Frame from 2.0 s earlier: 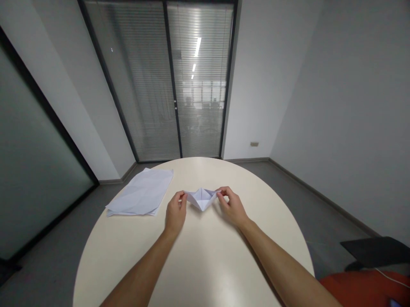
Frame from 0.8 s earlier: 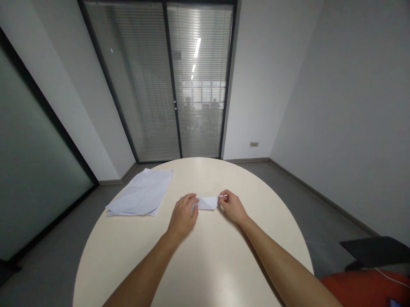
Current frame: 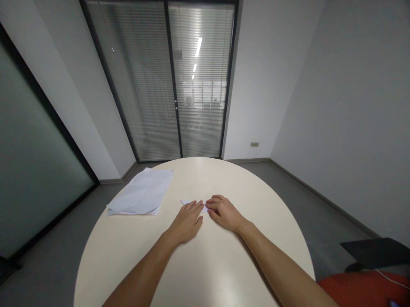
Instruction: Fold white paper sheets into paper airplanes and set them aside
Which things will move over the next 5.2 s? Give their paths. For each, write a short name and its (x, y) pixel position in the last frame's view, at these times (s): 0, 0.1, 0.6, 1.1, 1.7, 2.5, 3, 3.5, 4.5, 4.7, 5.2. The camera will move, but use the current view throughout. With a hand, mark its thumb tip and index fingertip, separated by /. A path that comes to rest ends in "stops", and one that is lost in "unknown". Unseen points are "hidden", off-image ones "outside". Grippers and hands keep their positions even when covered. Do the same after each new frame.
right hand: (209, 210)/(203, 209) (210, 210)/(204, 209) (208, 219)/(202, 212) (210, 212)/(203, 210) (210, 211)/(205, 206) (212, 212)/(208, 212) (213, 210)/(210, 208) (211, 214)/(208, 210) (213, 213)/(208, 209) (214, 213)/(209, 208) (212, 210)/(209, 205)

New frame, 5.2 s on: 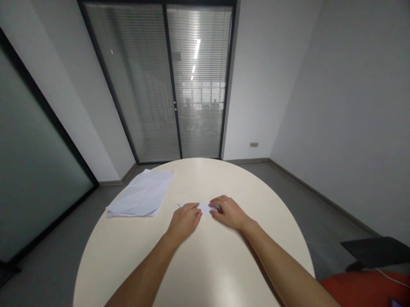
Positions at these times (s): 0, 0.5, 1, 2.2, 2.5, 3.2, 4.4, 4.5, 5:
folded white paper boat: (204, 208) (205, 208) (205, 207) (219, 186) (225, 179) (237, 169) (243, 173) stops
left hand: (200, 213)/(202, 212) (202, 214)/(204, 210) (204, 214)/(205, 208) (203, 215)/(196, 203) (203, 215)/(196, 202) (202, 214)/(196, 201) (172, 204)/(173, 193) (167, 206)/(165, 194) (155, 204)/(158, 203)
right hand: (212, 211)/(209, 206) (212, 211)/(211, 205) (214, 207)/(215, 203) (234, 193)/(228, 188) (239, 186)/(234, 181) (248, 176)/(245, 173) (224, 188)/(226, 188) (225, 190)/(226, 189) (226, 193)/(226, 190)

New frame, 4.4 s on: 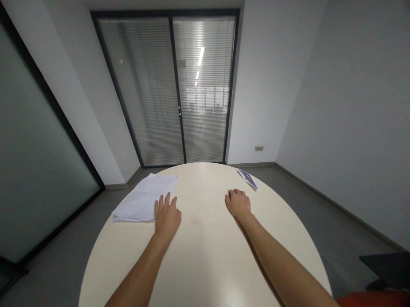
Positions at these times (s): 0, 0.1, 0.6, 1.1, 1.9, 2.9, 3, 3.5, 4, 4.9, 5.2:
white paper sheet: (146, 197) (146, 197) (146, 197) (147, 198) (207, 207) (205, 218) stops
left hand: (175, 210)/(176, 199) (170, 212)/(168, 199) (158, 209)/(161, 208) (160, 203)/(160, 204) (202, 222)/(204, 224) (200, 216)/(198, 205) (200, 217)/(195, 204) (202, 218)/(198, 205) (201, 217)/(197, 204) (194, 211)/(195, 203) (205, 220)/(201, 208)
right hand: (228, 194)/(230, 194) (229, 196)/(230, 195) (230, 199)/(230, 196) (230, 200)/(230, 197) (219, 199)/(215, 191) (207, 212)/(205, 202) (210, 208)/(214, 197) (203, 211)/(203, 202) (207, 209)/(209, 198) (209, 221)/(211, 203) (211, 218)/(212, 204)

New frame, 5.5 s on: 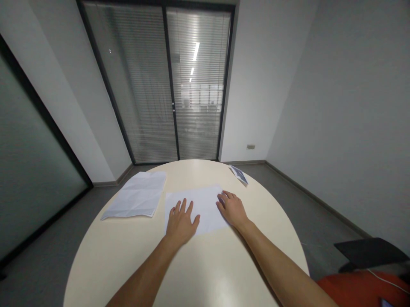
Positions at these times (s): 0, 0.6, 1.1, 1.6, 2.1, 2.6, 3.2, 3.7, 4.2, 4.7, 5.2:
white paper sheet: (200, 209) (203, 211) (202, 211) (202, 208) (198, 206) (200, 202) stops
left hand: (197, 215)/(192, 202) (193, 216)/(199, 208) (197, 232)/(198, 211) (199, 235)/(199, 211) (196, 229)/(195, 206) (195, 232)/(198, 207) (191, 220)/(199, 209) (190, 216)/(196, 207) (187, 212)/(191, 207) (185, 207)/(188, 198) (184, 203)/(183, 193)
right hand: (218, 202)/(218, 196) (219, 203)/(216, 202) (221, 205)/(217, 206) (219, 207)/(216, 206) (216, 230)/(209, 208) (216, 223)/(212, 204) (216, 227)/(211, 205) (218, 213)/(213, 205) (221, 203)/(218, 203) (224, 197)/(222, 198) (224, 196)/(224, 187)

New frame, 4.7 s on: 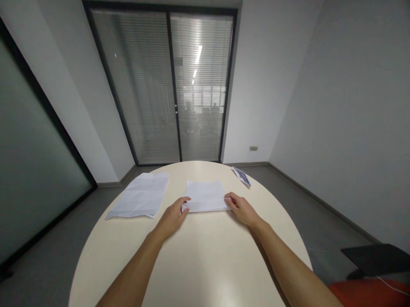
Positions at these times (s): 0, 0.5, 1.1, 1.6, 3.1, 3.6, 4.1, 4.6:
white paper sheet: (206, 199) (204, 201) (203, 203) (203, 206) (206, 219) (209, 219) (205, 220) (205, 220)
left hand: (187, 209)/(190, 200) (186, 205)/(185, 195) (184, 202)/(182, 193) (184, 204)/(184, 195) (182, 204)/(185, 198) (200, 218)/(202, 204) (199, 218)/(193, 204) (200, 219)/(200, 206)
right hand: (226, 199)/(224, 200) (227, 199)/(226, 189) (225, 200)/(224, 189) (225, 200)/(222, 191) (224, 201)/(224, 201) (220, 203)/(217, 190) (209, 216)/(210, 201) (206, 217)/(204, 204)

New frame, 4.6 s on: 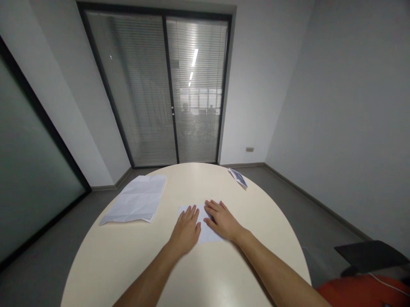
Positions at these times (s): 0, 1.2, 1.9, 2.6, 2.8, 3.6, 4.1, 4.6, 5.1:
white paper sheet: (204, 223) (202, 222) (202, 220) (200, 216) (201, 214) stops
left hand: (198, 223)/(199, 210) (196, 222)/(196, 209) (195, 221)/(195, 208) (198, 221)/(193, 208) (199, 223)/(194, 208) (204, 231)/(202, 213) (203, 227)/(200, 213) stops
right hand: (205, 221)/(203, 207) (205, 221)/(204, 206) (209, 219)/(205, 207) (209, 222)/(203, 211) (211, 216)/(207, 207) (211, 219)/(207, 211) (211, 229)/(205, 216) stops

